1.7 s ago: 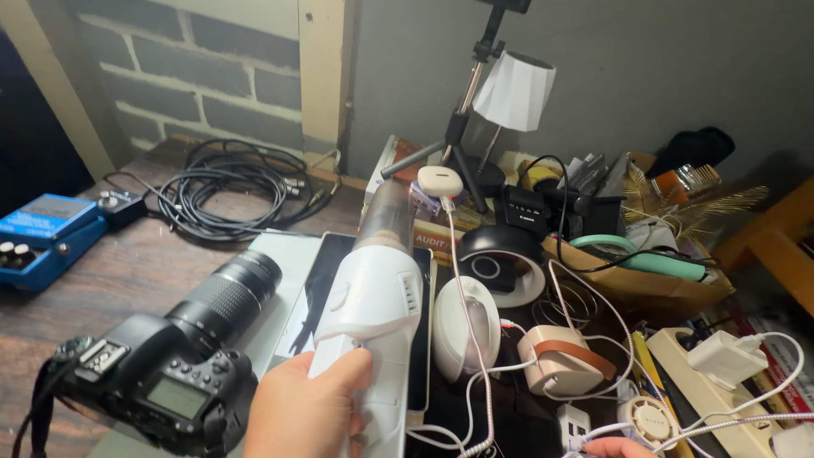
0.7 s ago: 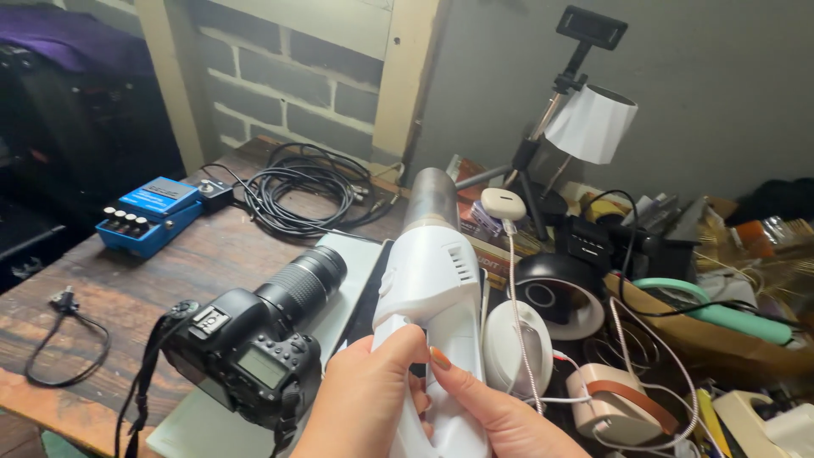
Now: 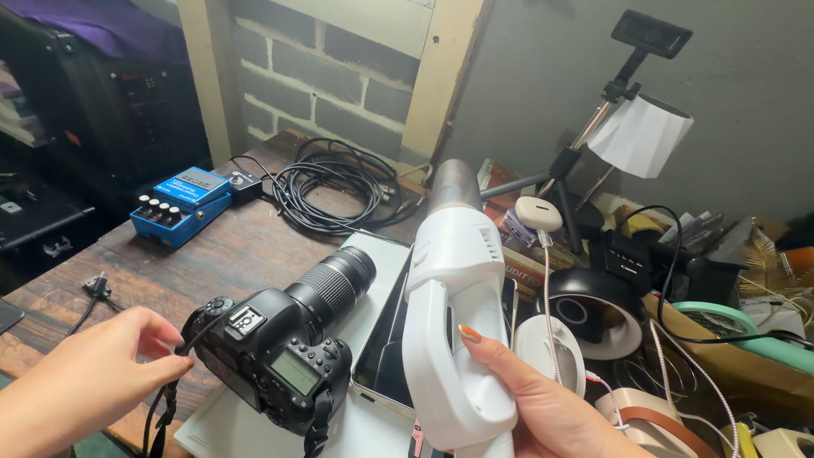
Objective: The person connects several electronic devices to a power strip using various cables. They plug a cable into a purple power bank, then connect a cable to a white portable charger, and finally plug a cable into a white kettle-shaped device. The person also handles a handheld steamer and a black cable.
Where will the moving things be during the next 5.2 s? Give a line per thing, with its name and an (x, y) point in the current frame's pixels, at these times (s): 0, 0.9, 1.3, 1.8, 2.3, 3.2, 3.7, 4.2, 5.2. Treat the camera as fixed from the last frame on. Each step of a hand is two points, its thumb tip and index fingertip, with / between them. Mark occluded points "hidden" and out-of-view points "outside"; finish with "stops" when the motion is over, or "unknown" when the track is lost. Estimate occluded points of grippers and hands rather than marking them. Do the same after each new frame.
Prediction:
white handheld vacuum cleaner: (455, 286) (444, 284) (441, 290) (418, 290) (400, 278) (386, 282) (356, 279) (343, 287) (346, 305)
black DSLR camera with zoom lens: (286, 337) (286, 337) (286, 337) (289, 341) (288, 342) (184, 322) (189, 310) (183, 306) (195, 310)
thin black charging cable: (172, 366) (208, 308) (223, 284) hidden hidden hidden hidden hidden (129, 268)
left hand: (184, 361)/(164, 350) (177, 297)/(183, 254) (199, 350)/(203, 333) (314, 331)/(268, 304) (318, 341)/(288, 327) (215, 322)/(173, 323) (214, 309)/(179, 321) (207, 264)/(158, 271) (223, 202)/(220, 219)
right hand: (471, 332)/(448, 343) (461, 341)/(443, 352) (457, 342)/(441, 356) (440, 349)/(420, 360) (411, 331)/(393, 351) (398, 331)/(385, 346) (363, 330)/(349, 358) (323, 328)/(332, 350) (347, 316)/(368, 316)

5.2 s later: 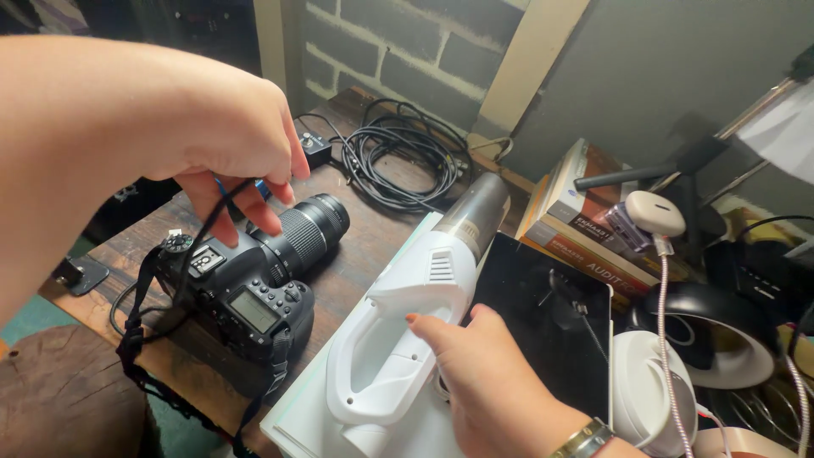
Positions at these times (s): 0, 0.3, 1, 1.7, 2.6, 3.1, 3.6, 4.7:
white handheld vacuum cleaner: (413, 302) (448, 322) stops
thin black charging cable: (197, 248) (382, 232) (443, 321) outside outside outside outside outside
left hand: (300, 172)/(293, 191) (438, 163)/(432, 194) (450, 334)/(426, 355) outside outside outside outside outside
right hand: (416, 316)/(433, 315) (371, 323)/(341, 281) outside/(773, 233) outside outside outside outside outside

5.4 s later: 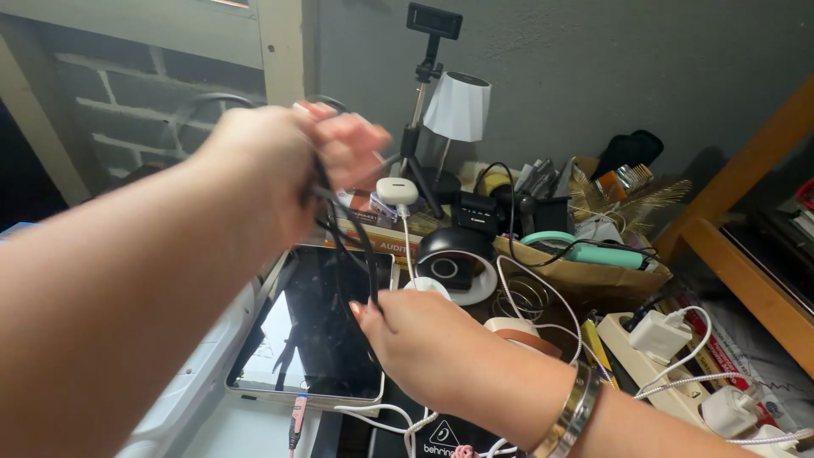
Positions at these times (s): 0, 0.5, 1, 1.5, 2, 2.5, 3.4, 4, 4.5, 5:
thin black charging cable: (337, 216) (360, 250) (336, 256) (302, 206) (168, 121) (384, 242) (227, 144) (344, 239) (334, 212) (428, 289)
left hand: (305, 115)/(319, 109) (409, 183)/(422, 210) (361, 210)/(386, 229) (294, 130)/(317, 127) (105, 5)/(147, 15) (374, 192)/(397, 210) (165, 50)/(146, 54) (387, 163)/(388, 181) (367, 159)/(364, 184) (491, 188)/(419, 227)
right hand: (362, 317)/(391, 348) (429, 321)/(423, 313) (394, 213)/(398, 242) (343, 322)/(371, 336) (493, 295)/(499, 311) (417, 198)/(416, 230) (520, 277)/(535, 315) (510, 202)/(496, 224) (432, 263)/(445, 258) (476, 299)/(417, 260)

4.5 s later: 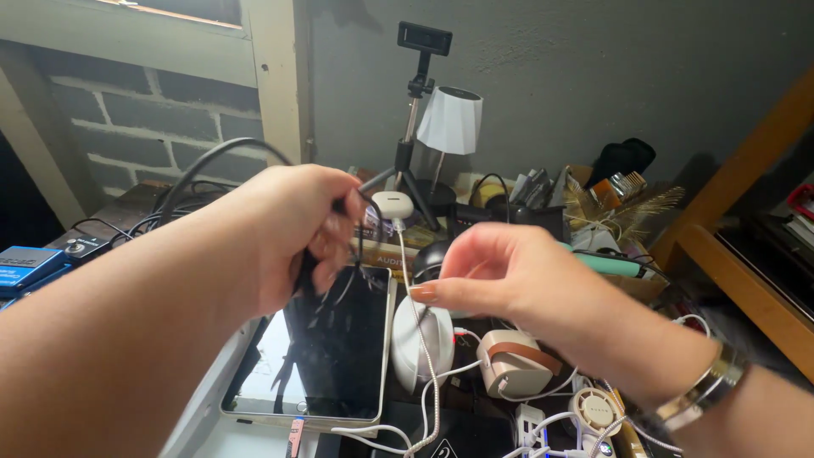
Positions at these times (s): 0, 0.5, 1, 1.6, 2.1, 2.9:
thin black charging cable: (324, 242) (419, 326) (411, 335) (368, 329) (363, 297) (385, 190)
left hand: (358, 187)/(354, 214) (481, 223)/(410, 266) (468, 256)/(409, 327) (400, 246)/(360, 303) (358, 209)/(353, 252) (279, 278)/(240, 270)
right hand: (424, 293)/(438, 286) (469, 336)/(409, 292) (463, 354)/(357, 224) (426, 312)/(370, 312) (358, 289)/(355, 289) (415, 173)/(399, 188)

